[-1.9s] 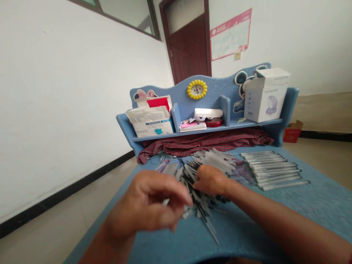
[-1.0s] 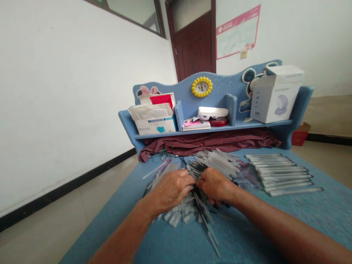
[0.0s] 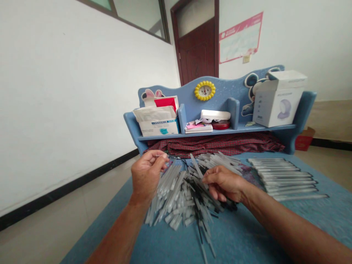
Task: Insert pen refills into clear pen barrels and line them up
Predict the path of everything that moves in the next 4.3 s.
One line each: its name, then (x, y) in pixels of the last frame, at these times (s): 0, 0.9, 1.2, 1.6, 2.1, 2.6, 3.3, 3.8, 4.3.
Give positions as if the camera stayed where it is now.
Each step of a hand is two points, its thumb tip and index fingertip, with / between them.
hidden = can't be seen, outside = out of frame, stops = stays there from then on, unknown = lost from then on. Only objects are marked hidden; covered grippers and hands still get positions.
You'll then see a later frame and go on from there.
clear pen barrel: (199, 169) (225, 156) (221, 159) (217, 165) (226, 156) (244, 147) stops
black pen refill: (172, 157) (185, 160) (195, 166) (198, 170) hidden hidden hidden hidden hidden
left hand: (167, 155)/(165, 155) (179, 162)/(177, 162) (191, 169)/(189, 168) (195, 175)/(198, 163) (203, 179)/(204, 173) (225, 217)/(220, 218) (217, 206)/(217, 211) (220, 205)/(218, 212) (220, 205)/(223, 207)
right hand: (204, 182)/(207, 184) (214, 159)/(215, 158) (209, 164)/(208, 161) (204, 169)/(201, 170) (215, 159)/(216, 168) (235, 146)/(236, 152) (235, 146)/(234, 152) stops

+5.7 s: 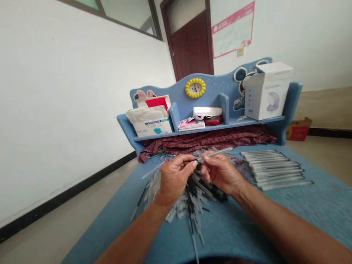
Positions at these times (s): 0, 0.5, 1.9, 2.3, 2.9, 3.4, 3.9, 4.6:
left hand: (197, 163)/(196, 160) (195, 166)/(193, 163) (194, 167)/(196, 166) (193, 169)/(195, 166) (196, 170)/(196, 165) stops
right hand: (204, 156)/(202, 158) (202, 160)/(200, 162) (201, 158)/(202, 171) (200, 158)/(202, 170) (200, 158)/(199, 169) (200, 158)/(199, 169) (200, 158)/(200, 169) (198, 159)/(201, 172)

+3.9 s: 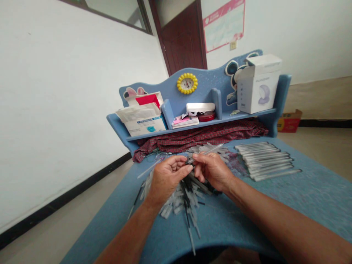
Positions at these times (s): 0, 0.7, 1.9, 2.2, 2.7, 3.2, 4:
left hand: (191, 166)/(189, 162) (191, 168)/(188, 163) (189, 165)/(190, 172) (191, 166)/(192, 172) (189, 168)/(191, 168) (191, 170)/(193, 171) (186, 169)/(187, 175)
right hand: (193, 155)/(193, 166) (191, 156)/(195, 168) (192, 155)/(194, 167) (192, 155)/(195, 168) (192, 156)/(196, 169) (192, 155)/(194, 167) (196, 154)/(199, 159)

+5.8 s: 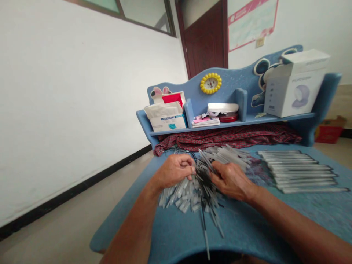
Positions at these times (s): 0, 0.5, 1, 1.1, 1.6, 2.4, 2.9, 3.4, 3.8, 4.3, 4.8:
clear pen barrel: (208, 164) (203, 165) (201, 173) (201, 173) (201, 170) (204, 167) (240, 160) (276, 174) (303, 184) (320, 195) (320, 195)
left hand: (195, 171)/(195, 171) (188, 158)/(192, 156) (188, 165)/(191, 168) (189, 166)/(191, 169) (194, 162)/(191, 165) (198, 158)/(195, 163) (205, 160)/(204, 169) (210, 171)/(209, 175) (211, 178)/(210, 182) (209, 182)/(209, 185) (208, 183)/(207, 187)
right hand: (212, 173)/(214, 177) (212, 175)/(215, 177) (212, 179)/(215, 182) (212, 179)/(214, 182) (205, 177)/(210, 179) (207, 174)/(211, 176) (250, 162)/(247, 165) unknown

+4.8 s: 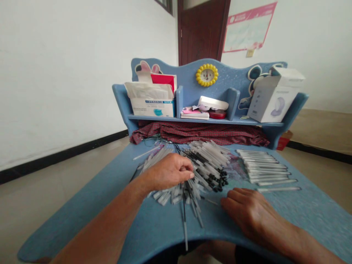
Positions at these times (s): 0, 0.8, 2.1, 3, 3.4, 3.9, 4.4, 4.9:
clear pen barrel: hidden hidden (211, 163) (214, 168) (212, 168) (213, 167) (228, 154) (238, 149)
black pen refill: (185, 224) (186, 240) (187, 191) (203, 136) (201, 136) (210, 140) (229, 144) hidden
left hand: (194, 176)/(191, 180) (186, 227)/(193, 238) (190, 194)/(192, 200) (206, 137)/(202, 136) (204, 136)/(199, 135) (214, 143)/(208, 141) (227, 158)/(226, 155) (228, 189)/(221, 192)
right hand: (227, 206)/(230, 216) (207, 183)/(208, 185) (225, 163)/(222, 161) (216, 177)/(210, 159) (215, 180)/(210, 155) (217, 179)/(212, 154) (230, 165)/(230, 140) (239, 152)/(238, 143)

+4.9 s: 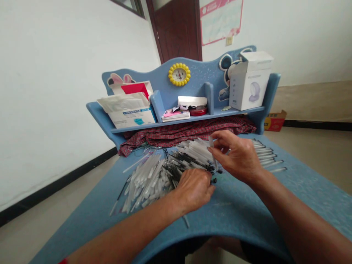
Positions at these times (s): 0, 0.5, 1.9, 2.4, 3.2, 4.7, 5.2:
clear pen barrel: (212, 147) (207, 150) (195, 163) (195, 163) (194, 166) (192, 168) (192, 169)
small black pen tip: hidden (195, 166) (189, 161) (190, 161) (190, 163) (187, 164) (187, 166)
left hand: (212, 187)/(208, 190) (196, 171)/(197, 173) (185, 166)/(187, 167) (185, 166)/(189, 168) (186, 167)/(192, 168) (190, 164)/(188, 168) (189, 166)/(189, 167)
right hand: (213, 149)/(211, 140) (209, 153)/(204, 150) (200, 165)/(195, 165) (199, 167)/(195, 166) (199, 171)/(192, 174) (197, 172)/(193, 180) (197, 174)/(192, 179)

